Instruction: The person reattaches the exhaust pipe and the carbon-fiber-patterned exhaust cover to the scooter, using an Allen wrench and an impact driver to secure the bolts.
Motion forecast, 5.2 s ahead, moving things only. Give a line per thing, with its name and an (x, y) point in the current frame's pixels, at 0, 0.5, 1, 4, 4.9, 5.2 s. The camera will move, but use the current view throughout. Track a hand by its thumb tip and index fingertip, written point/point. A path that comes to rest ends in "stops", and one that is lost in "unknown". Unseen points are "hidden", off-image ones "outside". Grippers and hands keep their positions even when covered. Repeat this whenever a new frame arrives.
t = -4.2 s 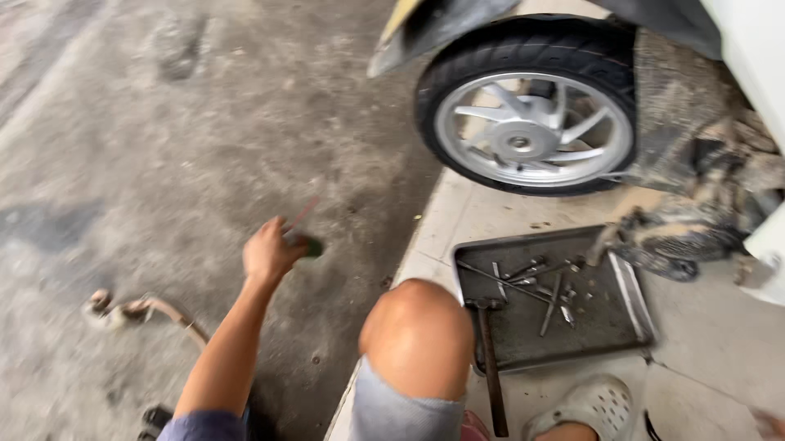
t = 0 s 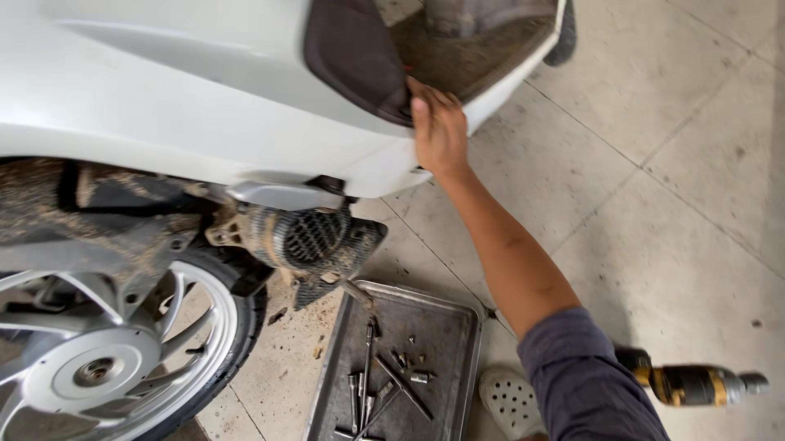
exhaust pipe with carbon-patterned cover: hidden hidden hidden outside (373, 418) (361, 429)
metal tray of tools: (395, 371) (395, 371) (390, 418) outside stops
right hand: (421, 108)/(404, 85) (414, 191)/(417, 162) (461, 323)/(457, 308) (618, 398)/(572, 364) (516, 269)/(521, 273) (493, 268)/(499, 276)

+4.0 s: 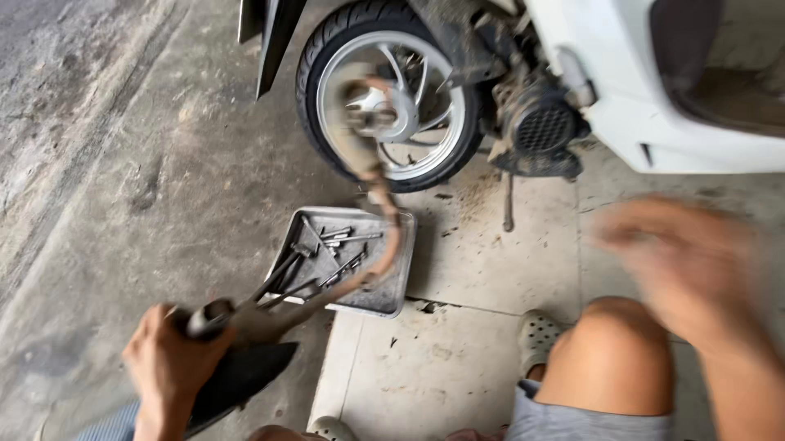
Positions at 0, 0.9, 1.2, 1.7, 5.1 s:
exhaust pipe with carbon-patterned cover: (221, 361) (442, 277) (427, 280) (429, 288) (422, 167)
left hand: (232, 331)/(191, 325) (502, 286)/(494, 259) (486, 276)/(476, 254) (353, 281)/(362, 289) unknown
right hand: (626, 262)/(617, 240) (626, 298)/(628, 305) (607, 288)/(607, 296) (605, 306)/(606, 310) (585, 153)/(578, 154)

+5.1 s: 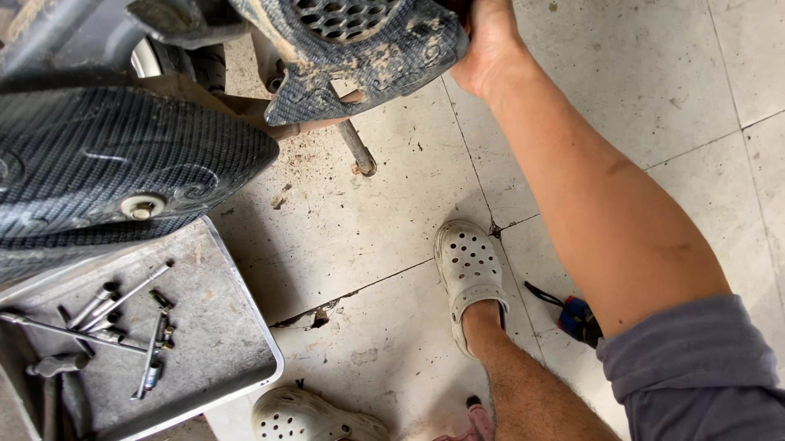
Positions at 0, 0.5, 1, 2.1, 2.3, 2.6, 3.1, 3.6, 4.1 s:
exhaust pipe with carbon-patterned cover: (116, 165) (116, 166) (43, 187) outside outside outside outside outside outside
right hand: outside outside outside outside outside (468, 2)/(475, 6) (472, 1)/(482, 3) (442, 33)/(422, 25) (427, 33)/(403, 30)

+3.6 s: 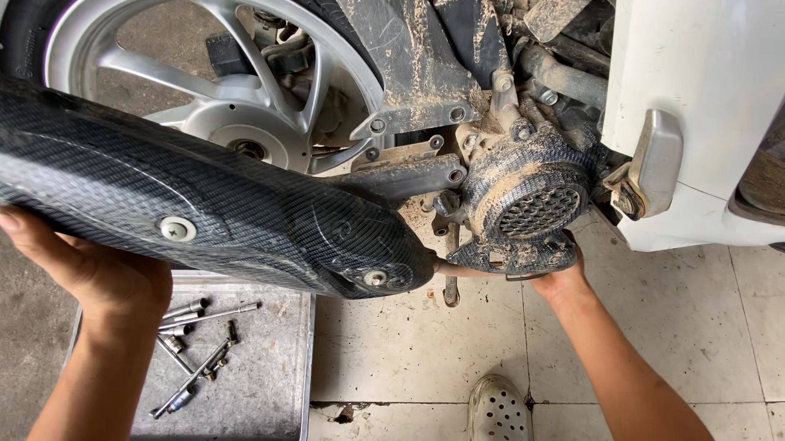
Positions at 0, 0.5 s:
left hand: (13, 223)/(67, 130) (70, 202)/(105, 121)

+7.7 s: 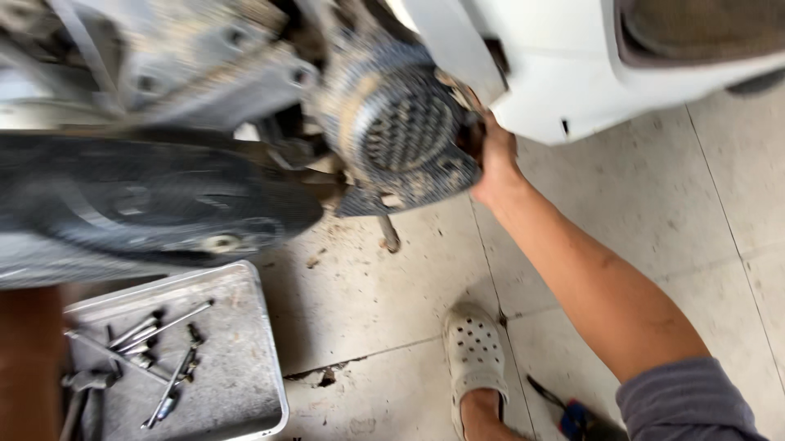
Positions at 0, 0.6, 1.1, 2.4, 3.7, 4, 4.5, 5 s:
exhaust pipe with carbon-patterned cover: (135, 202) (59, 197) (62, 205) (53, 218) (73, 198) (47, 192) (41, 191) (38, 186)
metal mounting bolt: hidden hidden hidden hidden (382, 276) (347, 118) (320, 115) (329, 101)
right hand: (485, 116)/(463, 117) (486, 120)/(473, 132) (489, 125)/(475, 137) (500, 127)/(482, 120) (385, 304)/(378, 304) (366, 146)/(357, 126) (337, 136)/(324, 112) (343, 127)/(349, 104)

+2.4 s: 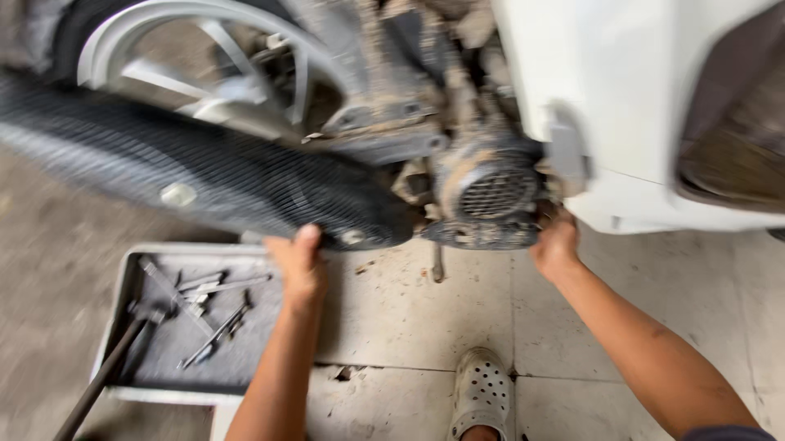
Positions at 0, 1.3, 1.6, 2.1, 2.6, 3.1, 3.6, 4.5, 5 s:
exhaust pipe with carbon-patterned cover: (221, 178) (255, 170) (243, 162) (241, 160) (241, 157) (245, 155) (244, 151) (230, 156) (198, 174)
metal mounting bolt: hidden (448, 294) (463, 171) (447, 164) (452, 155) (453, 142) (450, 151) hidden hidden
left hand: (313, 227)/(290, 204) (343, 240)/(301, 205) (352, 230)/(293, 195) (350, 225)/(291, 190) (348, 225)/(289, 191) (350, 226)/(291, 192) (344, 223)/(289, 192) (324, 226)/(264, 190) (248, 259)/(225, 192)
right hand: (563, 205)/(549, 194) (443, 317)/(437, 315) (469, 194)/(469, 178) (454, 182)/(451, 164) (457, 176)/(466, 161) (451, 153)/(461, 185) (439, 167)/(466, 176) (432, 150)/(469, 168) (320, 337)/(320, 324)

